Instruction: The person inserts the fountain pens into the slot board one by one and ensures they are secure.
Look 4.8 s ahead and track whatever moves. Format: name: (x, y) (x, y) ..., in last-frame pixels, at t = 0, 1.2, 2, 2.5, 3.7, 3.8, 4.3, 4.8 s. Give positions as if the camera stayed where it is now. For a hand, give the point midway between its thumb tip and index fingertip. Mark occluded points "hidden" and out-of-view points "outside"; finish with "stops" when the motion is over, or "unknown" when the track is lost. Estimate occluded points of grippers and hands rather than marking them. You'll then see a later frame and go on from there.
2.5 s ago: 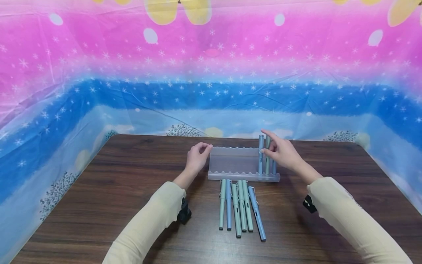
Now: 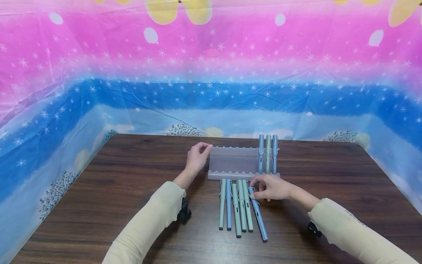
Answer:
blue fountain pen: (258, 214) (266, 212) (267, 211) (266, 205) (270, 173) (271, 170) (271, 158) (268, 151)
right hand: (245, 189) (245, 190) (247, 187) (248, 181) (258, 151) (258, 148) (261, 138) (260, 131)

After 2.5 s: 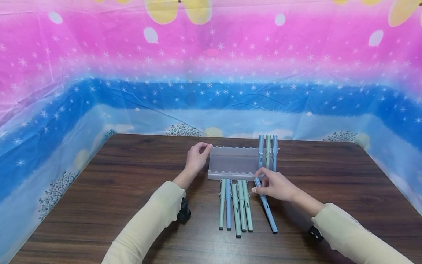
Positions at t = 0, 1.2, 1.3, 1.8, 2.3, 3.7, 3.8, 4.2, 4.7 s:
blue fountain pen: (266, 205) (270, 173) (270, 170) (271, 158) (268, 151) (257, 155) stops
right hand: (247, 181) (257, 151) (258, 148) (261, 138) (260, 131) (250, 140) (250, 140) (249, 142) (248, 143)

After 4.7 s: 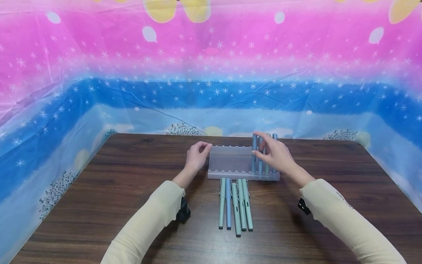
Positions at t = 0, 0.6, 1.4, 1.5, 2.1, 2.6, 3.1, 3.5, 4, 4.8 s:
right hand: (247, 142) (248, 140) (248, 140) (248, 139) (249, 144) (244, 160) (242, 171) (241, 176) (241, 179) (240, 181)

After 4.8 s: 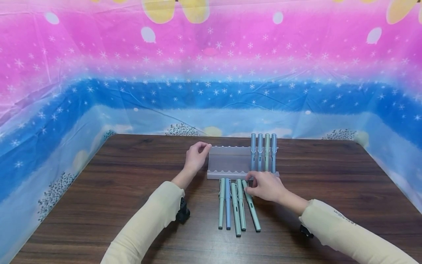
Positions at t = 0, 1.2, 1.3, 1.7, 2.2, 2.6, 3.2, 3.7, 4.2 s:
green fountain pen: (251, 206) (260, 209) (261, 209) (258, 203) (259, 195) (259, 187) (258, 175) (256, 164) (254, 156)
right hand: (240, 181) (241, 188) (240, 187) (240, 179) (243, 171) (245, 164) (246, 153) (245, 144) (243, 136)

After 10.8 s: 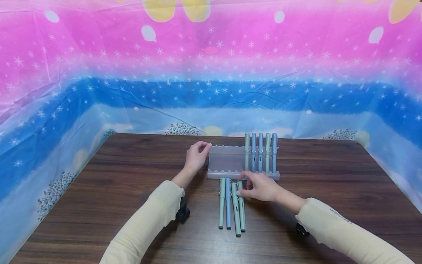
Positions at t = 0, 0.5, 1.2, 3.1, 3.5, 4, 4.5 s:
green fountain pen: (241, 206) (248, 208) (252, 209) (248, 165) (246, 158) (247, 151) (244, 153)
right hand: (233, 183) (236, 185) (237, 184) (241, 145) (241, 139) (244, 132) (241, 136)

